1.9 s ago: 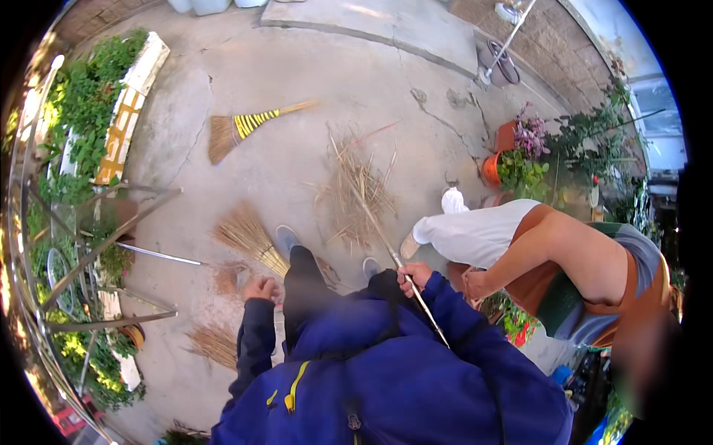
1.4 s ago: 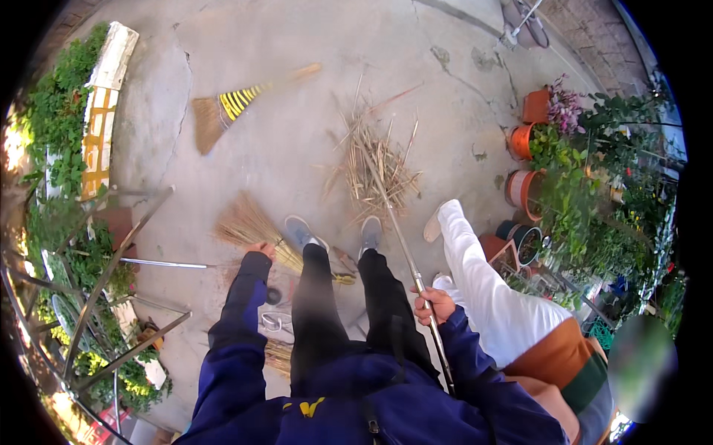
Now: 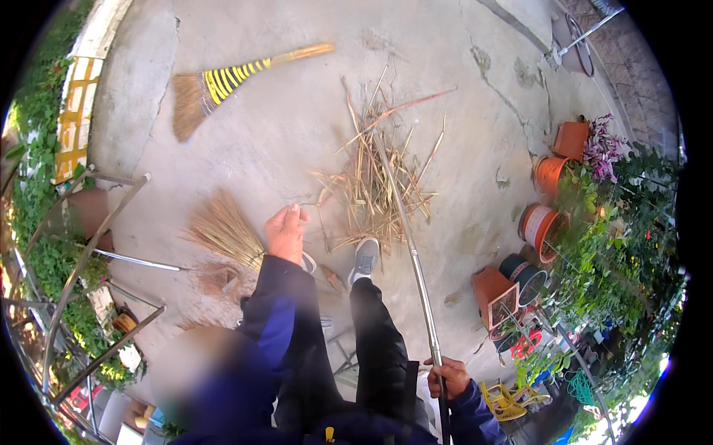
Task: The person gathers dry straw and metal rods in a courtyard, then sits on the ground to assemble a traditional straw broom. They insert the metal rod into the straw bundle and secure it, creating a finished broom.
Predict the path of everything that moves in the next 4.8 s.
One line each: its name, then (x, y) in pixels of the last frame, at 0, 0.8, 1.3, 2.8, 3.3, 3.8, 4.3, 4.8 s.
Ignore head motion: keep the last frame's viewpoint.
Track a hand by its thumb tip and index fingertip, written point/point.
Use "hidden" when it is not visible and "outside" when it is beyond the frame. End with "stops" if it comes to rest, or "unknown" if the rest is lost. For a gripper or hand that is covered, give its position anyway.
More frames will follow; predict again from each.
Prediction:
hooked metal rod with black grip: (419, 273) (438, 309) (441, 307) (441, 291) (432, 277) (446, 262) (464, 223) (437, 248)
thin piece of wire: (309, 206) (311, 307) hidden (297, 239) (290, 256) (190, 355) (129, 437) outside
left hand: (296, 207)/(306, 218) (298, 301)/(301, 318) (366, 261)/(361, 283) (274, 231)/(275, 245) (268, 238)/(271, 248) (152, 365)/(169, 384) outside outside
right hand: (437, 368)/(428, 364) (443, 354)/(445, 359) (447, 353)/(450, 358) (445, 343)/(445, 342) (442, 336)/(438, 331) (460, 315)/(463, 315) (498, 275)/(500, 275) (520, 313)/(529, 302)

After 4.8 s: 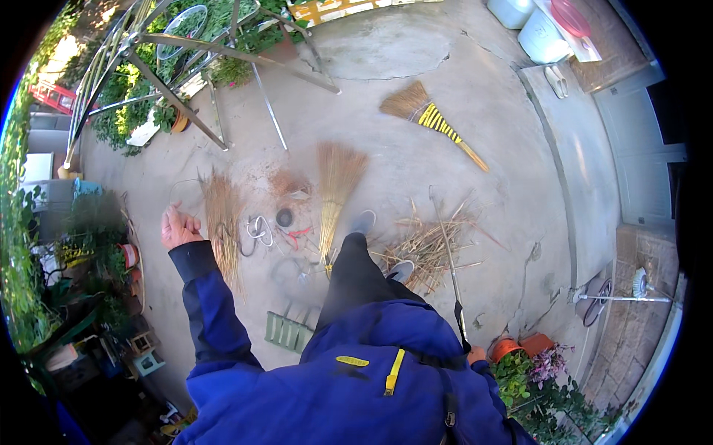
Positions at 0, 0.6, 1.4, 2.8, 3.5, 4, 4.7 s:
hooked metal rod with black grip: (455, 284) (428, 299) (410, 323) (462, 302) (403, 283) (447, 293) (454, 270)
left hand: (169, 207)/(178, 203) (243, 228)/(229, 220) (299, 168)/(297, 166) (425, 118)/(419, 118) (458, 99)/(454, 101) (496, 125)/(493, 123) (521, 127)/(510, 126)
right hand: (461, 351)/(466, 353) (435, 344)/(439, 349) (388, 354)/(381, 360) (454, 306)/(454, 311) (376, 288)/(375, 289) (416, 288)/(411, 291) (440, 256)/(438, 255)

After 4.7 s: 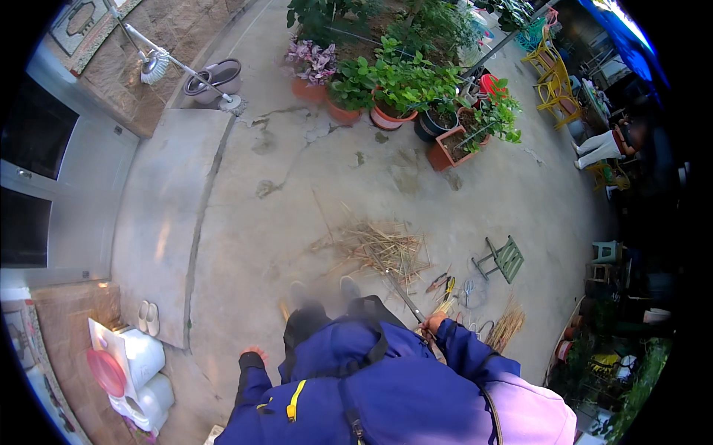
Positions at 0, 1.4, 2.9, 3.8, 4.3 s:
hooked metal rod with black grip: (410, 304) (392, 305) (397, 308) (434, 304) (420, 310)
left hand: (248, 344)/(256, 345) (253, 326)/(252, 325) (262, 329)/(261, 329) (267, 332)/(267, 331) (267, 324)/(266, 323)
right hand: (418, 325)/(420, 330) (395, 318)/(396, 324) (410, 323)/(409, 327) (448, 322)/(449, 324) (435, 324)/(434, 331)

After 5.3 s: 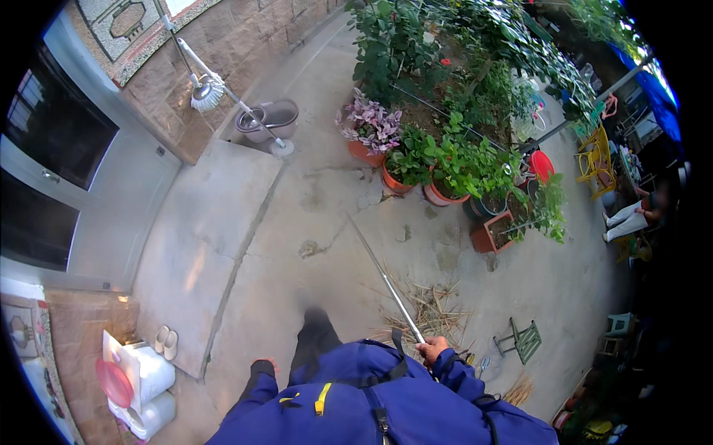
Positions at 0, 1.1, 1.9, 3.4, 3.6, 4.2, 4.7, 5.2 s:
hooked metal rod with black grip: (399, 303) (352, 113) (339, 70) (332, 41) (332, 36) (339, 34) (348, 23) (359, 4)
left hand: (271, 358)/(272, 360) (232, 230)/(234, 233) (236, 133)/(237, 136) (276, 43)/(275, 46) (277, 37)/(277, 40) (295, 19)/(294, 21) (306, 15)/(305, 14) outside/(341, 2)
right hand: (418, 345)/(420, 350) (366, 141)/(370, 145) (343, 87)/(344, 90) (321, 43)/(325, 48) (321, 38)/(325, 42) (329, 34)/(332, 38) (340, 22)/(343, 26) (357, 3)/(359, 6)

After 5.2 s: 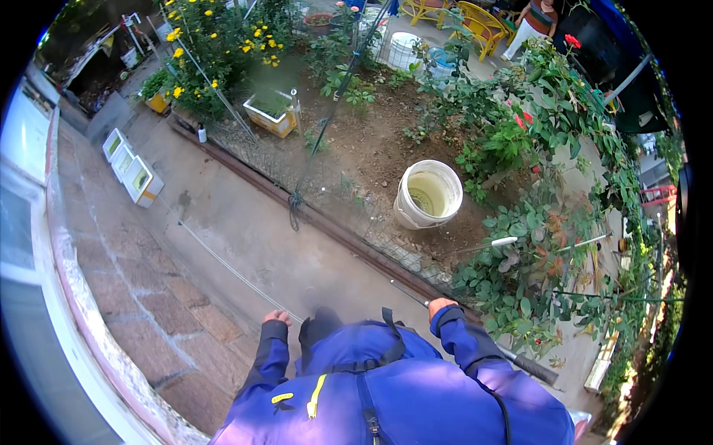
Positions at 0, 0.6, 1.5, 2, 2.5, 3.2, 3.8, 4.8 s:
hooked metal rod with black grip: (446, 314) (413, 207) (279, 175) (174, 223) (156, 259) (172, 281) (202, 287) (203, 277)
left hand: (285, 313)/(286, 312) (426, 209)/(426, 187) (231, 179)/(232, 202) (108, 239)/(123, 251) (105, 286)/(121, 292) (113, 307)/(122, 310) (121, 336)/(132, 331) (112, 317)/(124, 313)
right hand: (434, 315)/(434, 311) (348, 238)/(350, 236) (434, 317)/(434, 315) (411, 306)/(410, 303) (391, 309)/(392, 305) (401, 314)/(401, 314) (429, 304)/(431, 306) (489, 259)/(489, 258)

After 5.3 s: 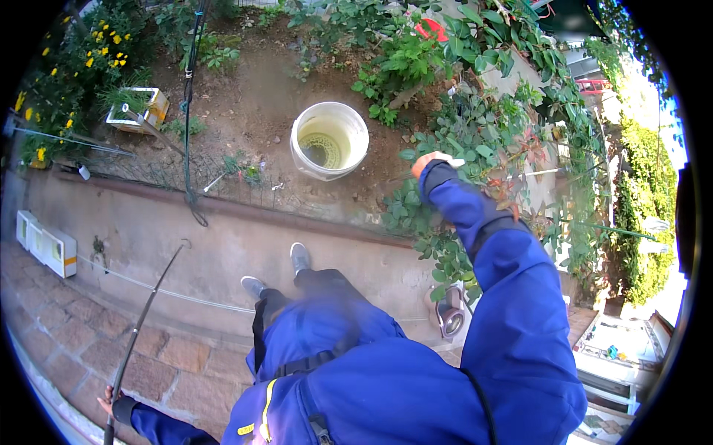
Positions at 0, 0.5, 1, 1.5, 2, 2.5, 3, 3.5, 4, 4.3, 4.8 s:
hooked metal rod with black grip: (137, 328) (137, 341) (141, 353) (142, 351) (137, 361) (128, 379) stops
silver metal rod with white handle: (418, 167) (379, 179) (383, 169) (348, 183) (252, 209) (210, 215) (170, 257) (177, 262) (179, 267) (171, 282) (161, 291)
left hand: (99, 398)/(102, 392) (106, 401)/(112, 396) (124, 406)/(126, 402) (127, 396)/(132, 393) (130, 392)/(134, 389) (147, 353)/(155, 346) (131, 262)/(138, 244) (126, 256)/(131, 245) (119, 260)/(126, 252) (100, 265)/(109, 265) (85, 263)/(97, 269)
right hand: (428, 175)/(430, 173) (418, 176)/(423, 176) (502, 189)/(503, 180) (482, 251)/(481, 257) (394, 296)/(398, 297) (355, 298)/(358, 291) (348, 307)/(349, 293) (349, 301)/(349, 287) (354, 289)/(373, 281) (352, 302)/(368, 294) (338, 316)/(361, 306)

